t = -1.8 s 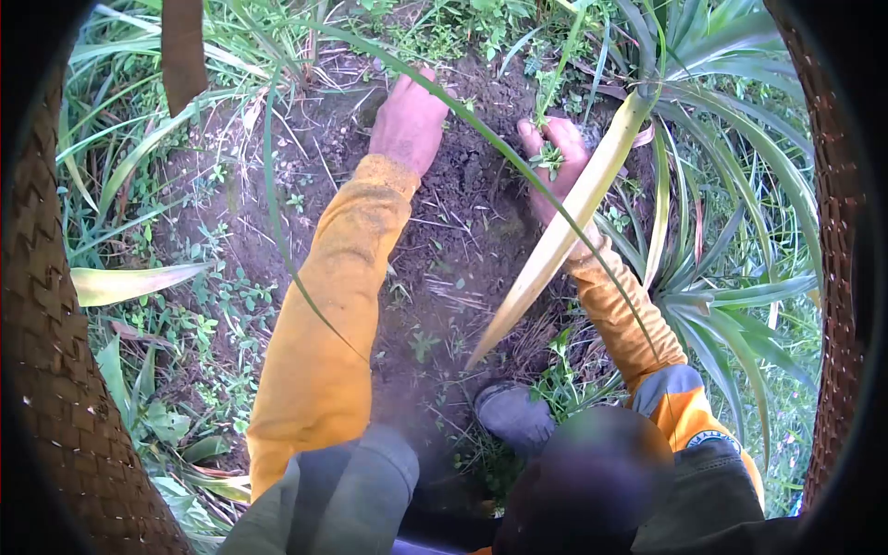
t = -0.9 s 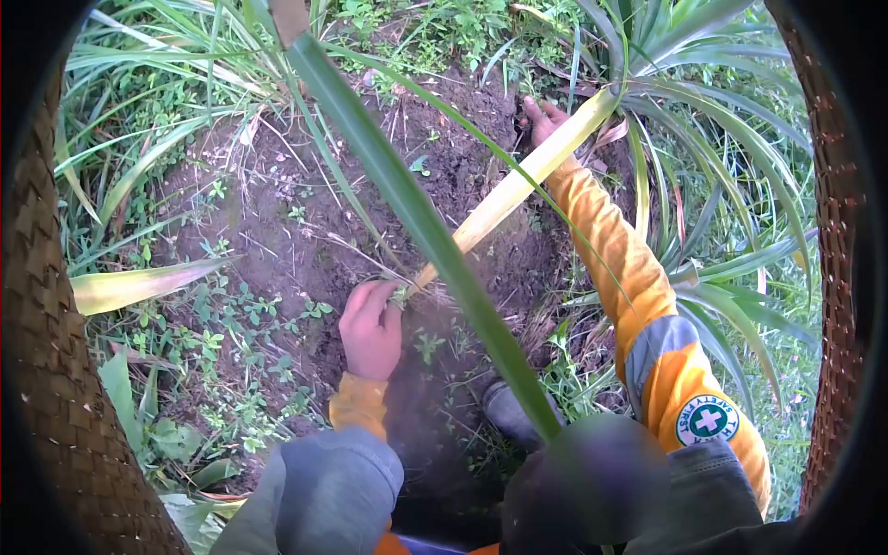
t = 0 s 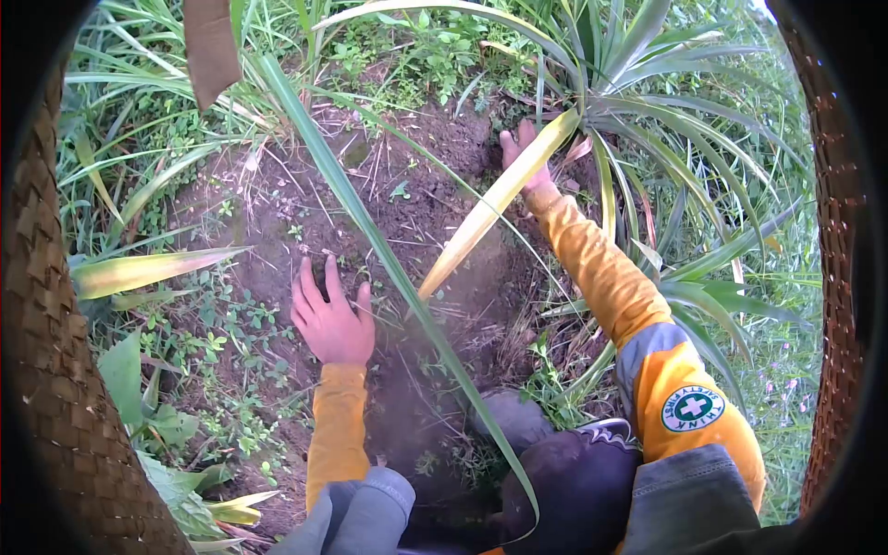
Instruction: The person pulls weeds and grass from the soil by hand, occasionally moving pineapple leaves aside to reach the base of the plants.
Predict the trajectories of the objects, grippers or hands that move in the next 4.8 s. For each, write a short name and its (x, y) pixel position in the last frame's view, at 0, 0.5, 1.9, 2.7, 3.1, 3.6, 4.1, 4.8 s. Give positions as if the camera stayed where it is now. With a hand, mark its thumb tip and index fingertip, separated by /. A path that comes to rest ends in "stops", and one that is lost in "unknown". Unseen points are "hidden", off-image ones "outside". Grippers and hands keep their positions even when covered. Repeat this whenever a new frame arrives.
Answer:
right hand: (499, 135)/(523, 121) (497, 85)/(524, 83) (543, 43)/(539, 46) (520, 69)/(538, 53) (518, 43)/(522, 44) (500, 65)/(517, 55) (504, 72)/(518, 67) (497, 69)/(517, 65)

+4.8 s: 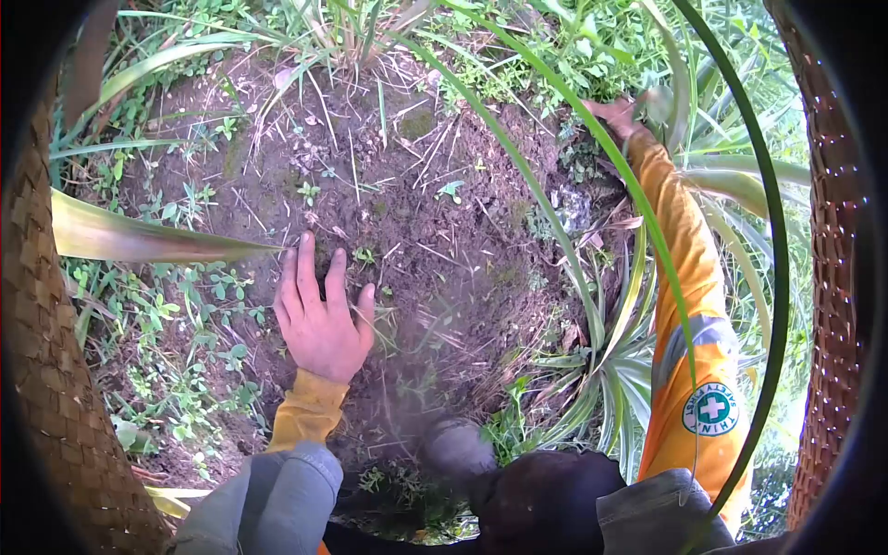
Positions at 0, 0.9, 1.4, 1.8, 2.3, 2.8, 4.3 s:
clump of long grass and weeds: (631, 86) (587, 146) (247, 371) (212, 489) (212, 489) (212, 489) hidden
tuft of green grass: hidden hidden hidden hidden (561, 62) (546, 55) (525, 59)
left hand: (360, 286)/(334, 254) (362, 307)/(336, 271) (276, 529)/(253, 533) (271, 459)/(233, 419) (316, 368)/(276, 325) (319, 364)/(274, 320) (318, 374)/(270, 330)
right hand: (582, 98)/(596, 101) (607, 74)/(574, 73) (282, 436)/(261, 418) (327, 491)/(310, 473) (536, 77)/(566, 66) (568, 52)/(560, 57) (505, 84)/(516, 76)

